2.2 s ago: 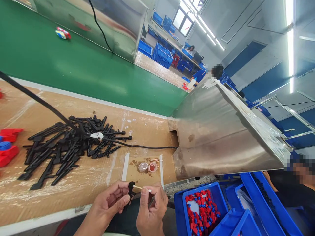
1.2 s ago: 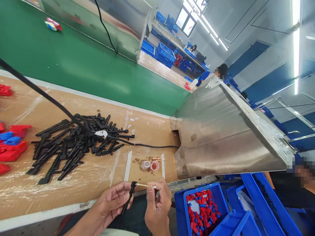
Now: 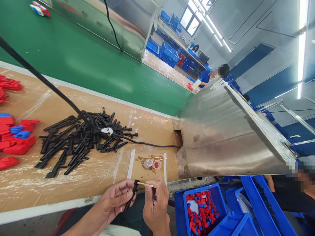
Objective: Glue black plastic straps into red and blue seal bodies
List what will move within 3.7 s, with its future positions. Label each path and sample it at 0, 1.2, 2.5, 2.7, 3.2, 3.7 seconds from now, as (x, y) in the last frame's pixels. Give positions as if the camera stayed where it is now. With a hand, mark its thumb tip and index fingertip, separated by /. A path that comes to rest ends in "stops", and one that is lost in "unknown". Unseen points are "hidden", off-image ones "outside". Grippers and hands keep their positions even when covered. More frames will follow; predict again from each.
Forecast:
black plastic strap: (131, 195) (132, 195) (142, 189) (141, 189) (140, 189) (138, 190)
wooden cotton swab: (146, 184) (162, 166) (157, 176) (154, 176) (158, 177) (161, 166)
left hand: (136, 191)/(138, 190) (135, 190)/(138, 187) (146, 184)/(147, 183) (145, 184)/(146, 183) (144, 185)/(146, 183) (142, 186)/(144, 184)
right hand: (150, 187)/(145, 188) (165, 163)/(161, 167) (161, 174)/(157, 183) (158, 174)/(155, 181) (163, 178)/(157, 180) (163, 166)/(166, 162)

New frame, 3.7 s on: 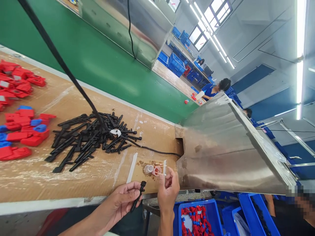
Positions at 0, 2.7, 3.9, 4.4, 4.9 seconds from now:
black plastic strap: (138, 197) (117, 203) (116, 201) (113, 202) (114, 203)
red and blue seal body: hidden outside (99, 193) (101, 196) (105, 194)
left hand: (143, 193)/(144, 190) outside (93, 189)/(106, 193) (102, 190)/(113, 188) (104, 190)/(110, 190)
right hand: (163, 174)/(166, 170) (121, 194)/(116, 196) (118, 196)/(109, 198) (114, 201)/(107, 202) (112, 204)/(111, 205)

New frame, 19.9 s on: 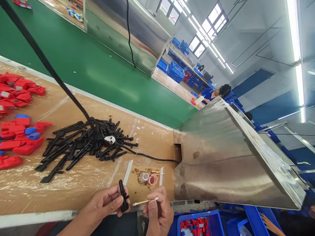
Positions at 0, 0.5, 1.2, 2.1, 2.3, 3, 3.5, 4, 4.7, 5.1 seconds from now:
wooden cotton swab: (145, 201) (136, 204) (135, 207) (157, 178) (157, 179) (162, 180) (152, 199) (142, 199) (160, 181) (157, 179)
black plastic strap: (123, 195) (123, 195) (122, 194) (122, 193) (122, 192) (129, 190) (132, 189) (131, 189) (129, 193) (120, 193)
left hand: (125, 196)/(129, 198) (123, 196)/(127, 197) (124, 194)/(125, 197) (122, 193)/(125, 194) (122, 193)/(126, 195) (130, 190)/(133, 191) (134, 187)/(137, 191) (134, 188)/(135, 194) (130, 193)/(133, 194) (119, 193)/(126, 196)
right hand: (153, 200)/(144, 201) (142, 204)/(133, 203) (142, 208)/(131, 211) (158, 180)/(152, 179) (160, 180)/(153, 178) (168, 176)/(161, 183) (158, 198)/(152, 203) (147, 200)/(140, 204) (163, 181)/(158, 182) (162, 192)/(160, 191)

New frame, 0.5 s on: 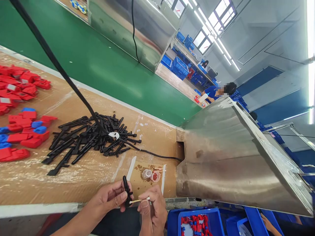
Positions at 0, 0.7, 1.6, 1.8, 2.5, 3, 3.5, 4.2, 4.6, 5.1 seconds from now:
wooden cotton swab: (139, 201) (139, 203) (160, 176) (160, 176) (164, 177) (156, 197) (146, 196) (163, 179) (160, 176) hidden
black plastic strap: (127, 191) (126, 190) (125, 189) (126, 188) (132, 186) (135, 186) (135, 185) (133, 189) (124, 189) outside
left hand: (127, 192)/(130, 193) (128, 190)/(128, 193) (126, 189)/(128, 190) (126, 189)/(129, 191) (133, 187)/(136, 187) (138, 184)/(140, 187) (138, 185)/(139, 191) (133, 190)/(136, 190) (124, 190)/(129, 192) outside
right hand: (146, 201)/(136, 200) (145, 204)/(135, 207) (161, 177)/(155, 176) (163, 177)/(156, 175) (171, 174)/(164, 180) (161, 196)/(155, 200) (150, 197)/(143, 200) (166, 179)/(161, 179) (165, 189)/(162, 188) (70, 163)/(67, 169)

